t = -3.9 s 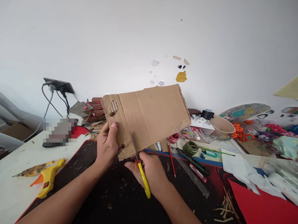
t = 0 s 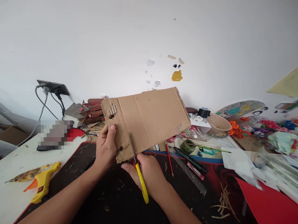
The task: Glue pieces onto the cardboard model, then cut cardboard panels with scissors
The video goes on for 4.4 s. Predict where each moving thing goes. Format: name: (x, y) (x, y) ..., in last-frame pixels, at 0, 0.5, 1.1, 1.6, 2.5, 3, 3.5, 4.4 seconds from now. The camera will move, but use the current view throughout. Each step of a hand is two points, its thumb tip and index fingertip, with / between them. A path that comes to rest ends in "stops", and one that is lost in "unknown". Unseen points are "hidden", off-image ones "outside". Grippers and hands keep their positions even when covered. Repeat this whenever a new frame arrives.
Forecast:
brown cardboard sheet: (146, 121) (145, 120) (146, 118) (150, 109) (123, 119) (80, 74) (107, 100) (132, 120)
scissors with yellow and red handles: (137, 166) (138, 165) (137, 165) (141, 160) (133, 167) (141, 162) (156, 152) (170, 151)
left hand: (116, 124)/(118, 127) (115, 124)/(118, 126) (115, 123)/(118, 125) (99, 115)/(110, 114) (99, 111)/(96, 112) (65, 100)/(68, 106) (123, 126)/(119, 129) (129, 132)/(129, 128)
right hand: (122, 167)/(130, 165) (129, 159)/(131, 163) (131, 159)/(132, 163) (136, 155)/(137, 160) (132, 166)/(132, 162) (131, 161)/(131, 162) (150, 140)/(147, 146) (166, 135)/(160, 140)

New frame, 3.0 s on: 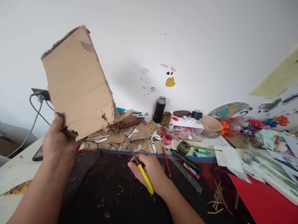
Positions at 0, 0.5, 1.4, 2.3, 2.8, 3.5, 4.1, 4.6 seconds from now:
brown cardboard sheet: (79, 84) (106, 107) (130, 125) (124, 120) (136, 131) (125, 124) (77, 123) (73, 124)
scissors with yellow and red handles: (139, 165) (153, 154) (166, 152) (165, 153) (165, 157) (163, 151) (148, 157) (135, 165)
left hand: (65, 109)/(67, 114) (121, 131)/(118, 134) (127, 137)/(127, 133) (128, 136)/(128, 133) (132, 144)/(131, 139) (135, 140)/(132, 139) (109, 123)/(110, 124) (110, 126)/(112, 133)
right hand: (129, 164)/(130, 166) (147, 143)/(145, 149) (162, 137)/(157, 143) (158, 140)/(151, 144) (158, 141)/(149, 142) (158, 137)/(153, 139) (142, 147)/(139, 152) (122, 180)/(124, 162)

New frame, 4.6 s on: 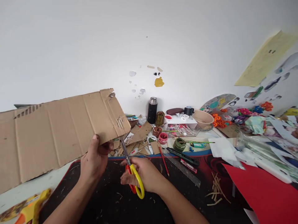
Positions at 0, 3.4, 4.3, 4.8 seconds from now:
brown cardboard sheet: (58, 137) hidden (82, 141) (82, 143)
scissors with yellow and red handles: (131, 169) (137, 165) (139, 163) (140, 161)
right hand: (117, 187)/(120, 167) (123, 162)/(130, 168) (125, 159)/(131, 164) (126, 157)/(132, 164)

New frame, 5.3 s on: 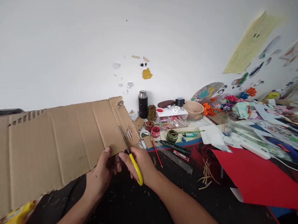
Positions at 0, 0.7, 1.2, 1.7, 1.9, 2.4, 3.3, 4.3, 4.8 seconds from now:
brown cardboard sheet: (60, 146) (46, 145) (33, 143) (72, 134) (78, 133) (91, 132) (96, 133) (63, 139) (54, 139)
scissors with yellow and red handles: (131, 156) (124, 164) (130, 157) (139, 150) (138, 150) (141, 147) (147, 140) (144, 143) (126, 162)
right hand: (115, 157)/(123, 161) (108, 171)/(117, 169) (113, 160)/(120, 159) (130, 142)/(133, 148) (127, 144)/(132, 148) (127, 142)/(135, 146) (139, 136)/(142, 140) (135, 137)/(136, 140) (114, 175)/(115, 163)

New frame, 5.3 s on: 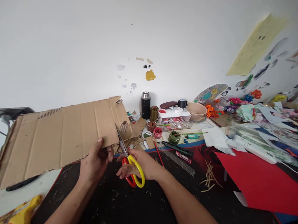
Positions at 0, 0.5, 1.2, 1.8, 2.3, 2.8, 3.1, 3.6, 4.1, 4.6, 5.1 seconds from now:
brown cardboard sheet: (64, 137) (67, 136) (74, 137) (79, 138) (81, 139) (80, 143) stops
scissors with yellow and red handles: (129, 161) (130, 160) (136, 155) (137, 153) stops
left hand: (106, 137)/(107, 150) (108, 137)/(108, 153) (115, 144)/(118, 160) (118, 148)/(118, 162) (119, 149)/(121, 169) (121, 151)/(125, 168) (120, 150)/(126, 166) (123, 150)/(129, 168) (124, 150)/(130, 169) (122, 150)/(128, 168) (122, 151)/(127, 167)
right hand: (119, 175)/(117, 161) (118, 175)/(117, 165) (123, 151)/(123, 157) (122, 150)/(132, 157) (124, 147)/(132, 157) (125, 148)/(135, 156) (124, 146)/(134, 156) stops

